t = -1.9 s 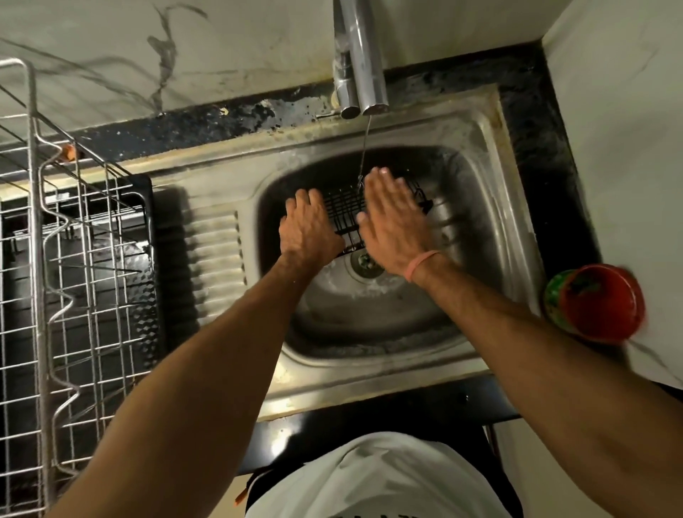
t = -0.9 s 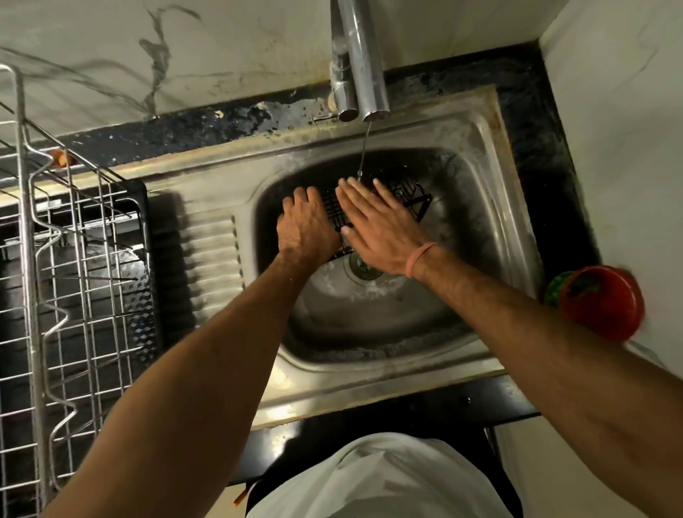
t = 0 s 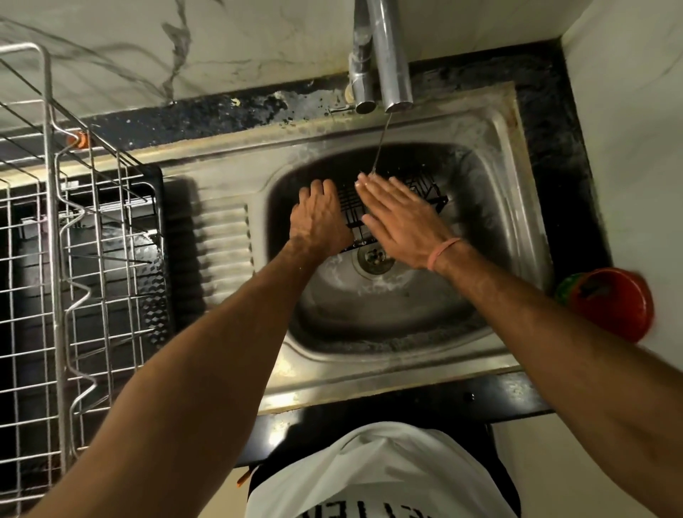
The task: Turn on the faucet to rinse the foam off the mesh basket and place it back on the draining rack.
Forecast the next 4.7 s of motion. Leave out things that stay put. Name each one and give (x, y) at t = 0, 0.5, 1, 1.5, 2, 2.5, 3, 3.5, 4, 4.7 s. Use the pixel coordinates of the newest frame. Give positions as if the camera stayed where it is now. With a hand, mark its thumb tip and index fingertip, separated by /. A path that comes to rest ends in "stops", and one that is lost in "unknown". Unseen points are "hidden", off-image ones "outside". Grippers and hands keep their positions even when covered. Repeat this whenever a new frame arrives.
black wire mesh basket: (371, 208) (375, 207) (365, 193) (371, 187) (359, 190) (371, 184) (368, 185) (368, 189) (379, 187) (377, 191)
left hand: (350, 231)/(328, 188) (366, 229)/(328, 188) (376, 163)/(346, 146) (366, 187)/(346, 135) (373, 161)/(342, 135) (374, 163)/(360, 129) (373, 169)/(362, 122) (371, 189)/(352, 149) (372, 185)/(351, 142) (371, 180)/(354, 149)
right hand: (366, 214)/(364, 178) (406, 187)/(418, 153) (360, 165)/(369, 133) (396, 153)/(391, 132) (374, 195)/(376, 150) (350, 199)/(360, 151) (370, 174)/(375, 132) (367, 167)/(385, 126) (338, 180)/(342, 143) (349, 188)/(356, 148)

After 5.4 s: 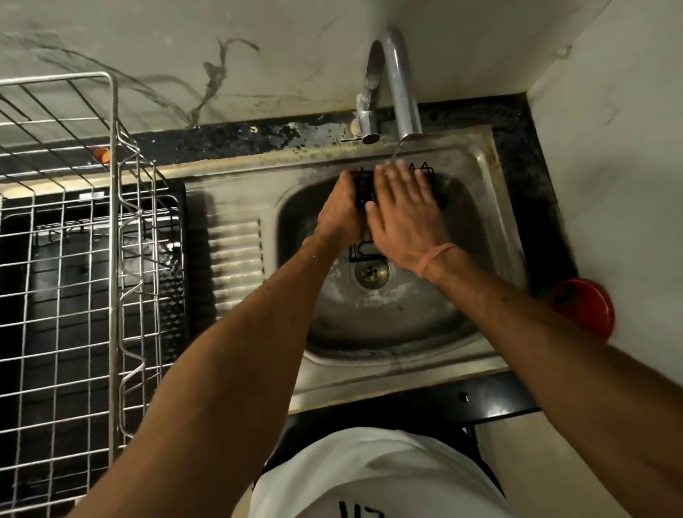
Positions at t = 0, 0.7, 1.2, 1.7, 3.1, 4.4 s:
black wire mesh basket: (384, 209) (374, 218) (373, 219) (370, 219) (359, 230) (377, 226)
left hand: (377, 203)/(366, 179) (352, 221)/(345, 184) (349, 221)/(342, 182) (378, 222)/(362, 172) (359, 246)/(324, 212) (352, 250)/(326, 207)
right hand: (371, 199)/(388, 165) (387, 191)/(405, 166) (387, 189)/(405, 162) (407, 204)/(396, 160) (382, 250)/(366, 197) (364, 262)/(351, 210)

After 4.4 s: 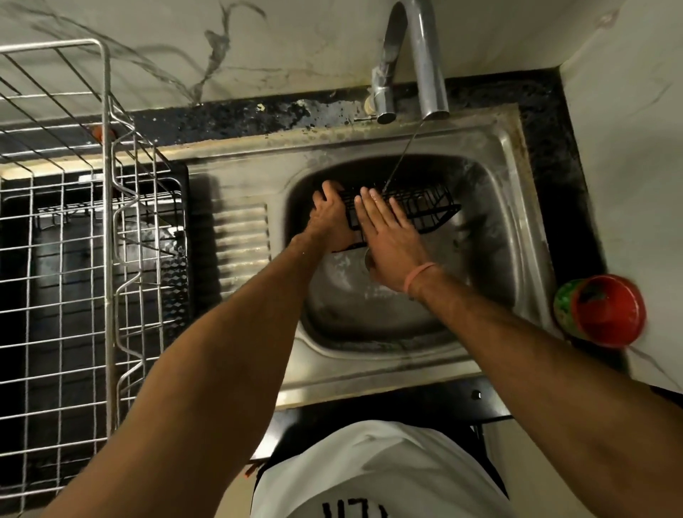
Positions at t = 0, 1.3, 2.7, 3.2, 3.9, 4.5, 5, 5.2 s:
black wire mesh basket: (390, 214) (400, 210) (403, 208) (404, 207) (395, 212) (371, 211) (381, 205) (381, 200)
left hand: (362, 238)/(336, 192) (350, 227)/(347, 179) (351, 225)/(339, 190) (360, 224)/(331, 195) (345, 235)/(323, 196) (332, 222)/(316, 175) (386, 221)/(383, 144) (372, 212)/(357, 144)
right hand: (374, 252)/(363, 196) (389, 251)/(385, 192) (380, 209)/(387, 175) (370, 217)/(381, 178) (410, 209)/(426, 180) (379, 188)/(409, 168) (401, 158)/(386, 167) (423, 149)/(407, 165)

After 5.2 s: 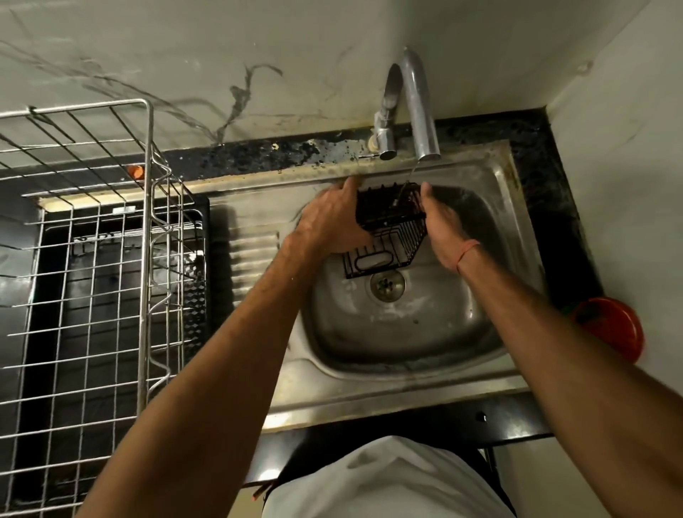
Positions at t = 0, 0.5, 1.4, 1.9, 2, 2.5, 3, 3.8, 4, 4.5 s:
black wire mesh basket: (384, 228) (378, 222) (387, 226) (396, 225) (395, 225) (396, 226) (397, 222) (413, 222) (401, 221) (400, 217)
left hand: (375, 239)/(361, 178) (373, 218)/(347, 189) (384, 231)/(366, 187) (394, 229)/(376, 185) (395, 230)/(376, 187) (388, 227)/(374, 183) (395, 227)/(373, 181) (411, 216)/(415, 173) (398, 207)/(397, 173) (390, 223)/(374, 181)
right hand: (421, 182)/(408, 196) (370, 240)/(361, 204) (402, 193)/(412, 167) (383, 226)/(387, 189) (385, 232)/(383, 195) (410, 225)/(409, 187) (380, 213)/(382, 181) (442, 207)/(448, 183) (405, 198)/(423, 189) (384, 197)/(377, 171)

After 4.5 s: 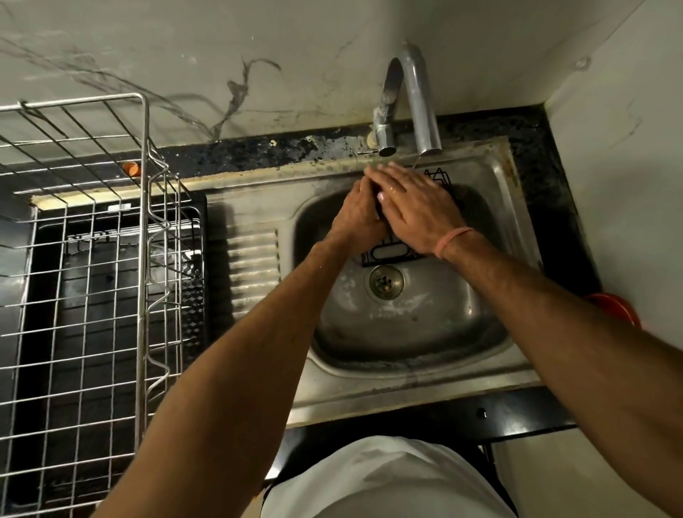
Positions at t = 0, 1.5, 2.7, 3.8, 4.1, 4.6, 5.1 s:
black wire mesh basket: (400, 214) (384, 223) (376, 238) (381, 239) stops
left hand: (389, 220)/(373, 178) (390, 224)/(364, 190) (340, 262)/(335, 213) (350, 243)/(352, 201) (356, 245)/(353, 201) (352, 247)/(356, 203) (355, 250)/(359, 209)
right hand: (384, 193)/(376, 168) (391, 207)/(392, 179) (407, 260)/(413, 199) (400, 219)/(403, 192) (379, 239)/(372, 212) (407, 217)/(413, 191) (394, 223)/(402, 196)

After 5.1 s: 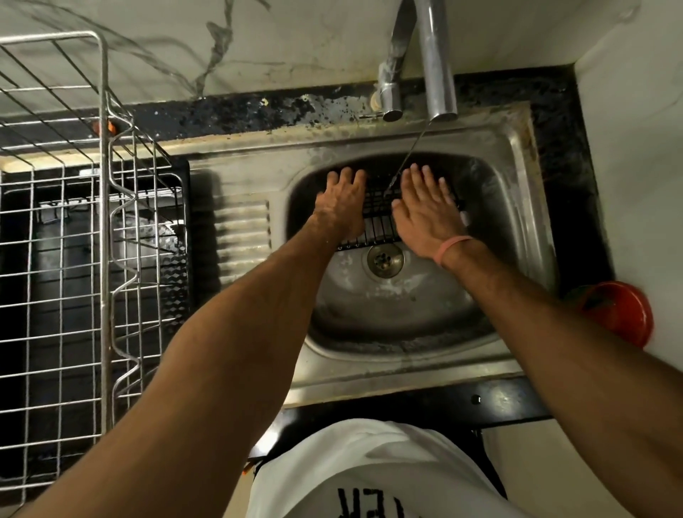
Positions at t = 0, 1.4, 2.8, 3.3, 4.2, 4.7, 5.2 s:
black wire mesh basket: (386, 214) (403, 199) (373, 196) (367, 199) (368, 212) (375, 210) (404, 204)
left hand: (354, 227)/(359, 181) (395, 189)/(418, 126) (373, 139)/(375, 124) (385, 149)/(370, 135) (374, 162)/(361, 153) (385, 168)/(374, 152) (383, 140)/(397, 154)
right hand: (397, 199)/(407, 168) (446, 198)/(439, 149) (399, 144)/(391, 120) (395, 147)/(380, 141) (380, 141)/(367, 165) (386, 143)/(378, 166) (437, 139)/(420, 156)

